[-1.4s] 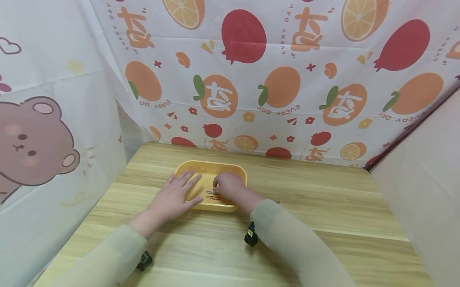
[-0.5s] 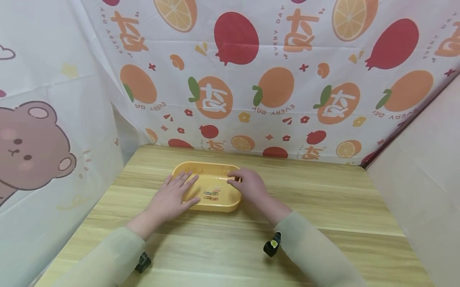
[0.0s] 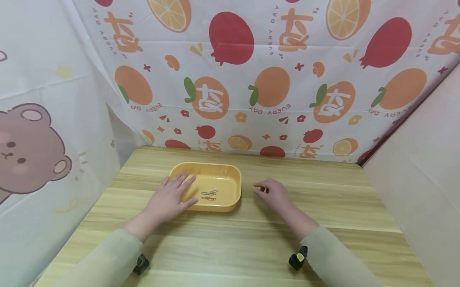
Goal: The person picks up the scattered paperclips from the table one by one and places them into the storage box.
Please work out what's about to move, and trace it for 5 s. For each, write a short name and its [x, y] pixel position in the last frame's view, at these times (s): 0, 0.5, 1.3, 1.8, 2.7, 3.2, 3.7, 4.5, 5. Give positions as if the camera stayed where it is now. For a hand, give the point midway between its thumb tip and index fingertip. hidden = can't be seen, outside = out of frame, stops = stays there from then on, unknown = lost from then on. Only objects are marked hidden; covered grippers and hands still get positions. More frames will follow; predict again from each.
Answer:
pale pink paperclip: hidden hidden hidden [273, 207] [273, 207] [273, 206] [273, 205] [274, 200] [265, 187]
right hand: [242, 189] [270, 199] [264, 207] [264, 207] [263, 206] [263, 207] [264, 207] [263, 202] [253, 189]

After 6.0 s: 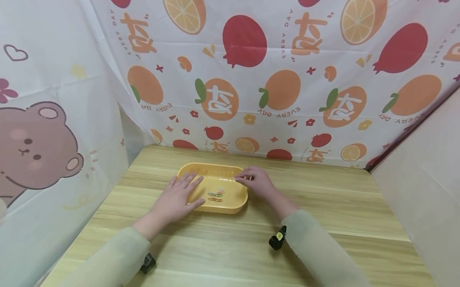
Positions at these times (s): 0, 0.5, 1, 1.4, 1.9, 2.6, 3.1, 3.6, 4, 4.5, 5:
pale pink paperclip: [234, 179] [220, 181] [217, 185] [217, 189] stops
right hand: [223, 180] [209, 180] [206, 183] [205, 188] [203, 192] [202, 190] [204, 183] [216, 177] [232, 178] [255, 191] [267, 207]

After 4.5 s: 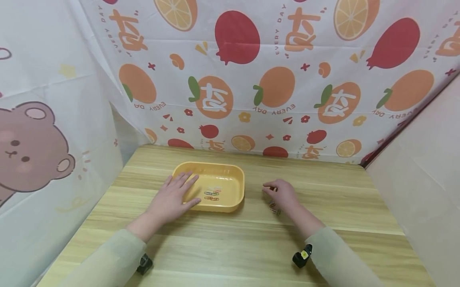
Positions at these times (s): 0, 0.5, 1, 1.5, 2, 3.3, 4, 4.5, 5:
green paperclip: [278, 211] [278, 211] [278, 211] [278, 212] [278, 212] [270, 197] [242, 183] [225, 177] [214, 177]
right hand: [251, 189] [263, 205] [266, 209] [267, 211] [268, 213] [260, 199] [231, 184] [215, 179] [204, 178]

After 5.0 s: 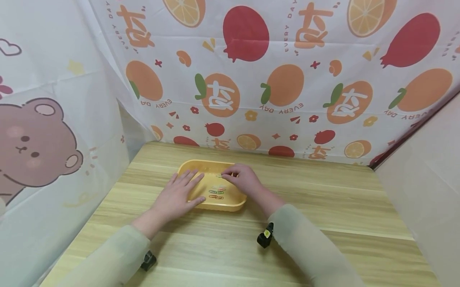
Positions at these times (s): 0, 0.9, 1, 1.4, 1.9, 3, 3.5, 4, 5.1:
green paperclip: [219, 175] [216, 182] stops
right hand: [209, 177] [206, 183] [207, 184] [208, 187] [206, 186] [211, 175] [229, 173] [250, 184] [268, 211]

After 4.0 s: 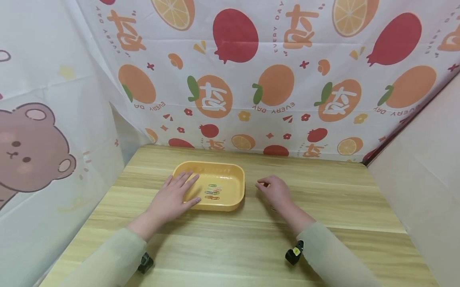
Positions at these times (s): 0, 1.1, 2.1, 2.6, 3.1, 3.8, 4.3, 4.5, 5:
white paperclip: [273, 209] [273, 209] [274, 209] [274, 209] [274, 208] [267, 196] [250, 183] [241, 179] [223, 171]
right hand: [245, 184] [263, 210] [264, 213] [264, 213] [264, 210] [258, 200] [240, 184] [231, 181] [212, 174]

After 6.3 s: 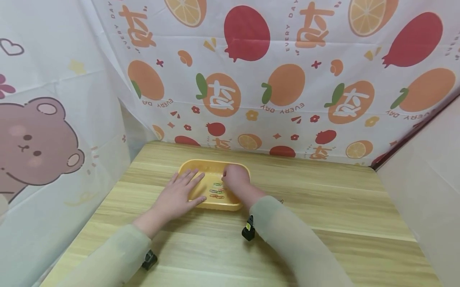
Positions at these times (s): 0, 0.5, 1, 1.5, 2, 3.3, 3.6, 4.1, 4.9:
right hand: [212, 181] [217, 182] [213, 181] [211, 177] [217, 171] [264, 194] [269, 200] [268, 207] [266, 207]

